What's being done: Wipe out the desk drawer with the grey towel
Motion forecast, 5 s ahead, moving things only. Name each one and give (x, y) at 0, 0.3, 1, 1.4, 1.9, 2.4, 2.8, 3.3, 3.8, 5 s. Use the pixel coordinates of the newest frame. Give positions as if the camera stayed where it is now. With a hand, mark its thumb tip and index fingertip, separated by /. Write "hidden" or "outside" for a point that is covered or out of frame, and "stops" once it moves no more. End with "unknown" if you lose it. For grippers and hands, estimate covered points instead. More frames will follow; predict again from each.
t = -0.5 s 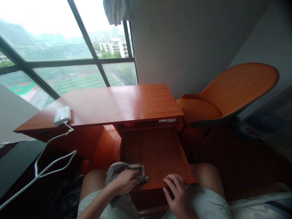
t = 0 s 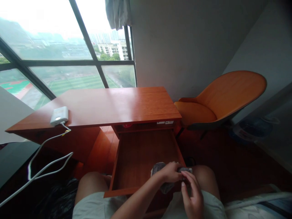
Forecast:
grey patterned towel: (167, 176) (162, 173) (166, 159) (158, 137) (136, 142) (145, 170) (146, 137) (148, 152) (142, 173) (134, 174)
wooden desk drawer: (146, 163) (146, 163) (146, 163) (146, 163) (146, 163) (146, 163) (146, 163) (146, 163) (146, 163) (147, 144)
left hand: (183, 175)/(184, 175) (170, 180)/(172, 173) (171, 175)/(178, 160) (161, 144)/(165, 136) (134, 151)/(140, 144) (147, 180)/(151, 174) (150, 142)/(153, 136) (153, 161)/(154, 156) (145, 171)/(148, 172) (130, 167)/(130, 167)
right hand: (184, 184)/(183, 174) (179, 189)/(174, 181) (178, 191)/(172, 183) (178, 190)/(172, 184) (178, 190)/(172, 183) (177, 191)/(172, 183) (178, 193)/(171, 183) (177, 192)/(171, 182) (174, 188)/(171, 181) (172, 158)/(173, 158)

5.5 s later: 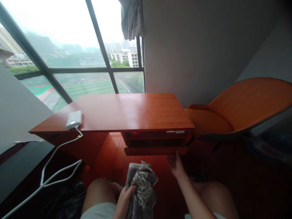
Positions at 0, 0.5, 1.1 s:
right hand: (178, 153)/(174, 154) (174, 143)/(172, 145) unknown

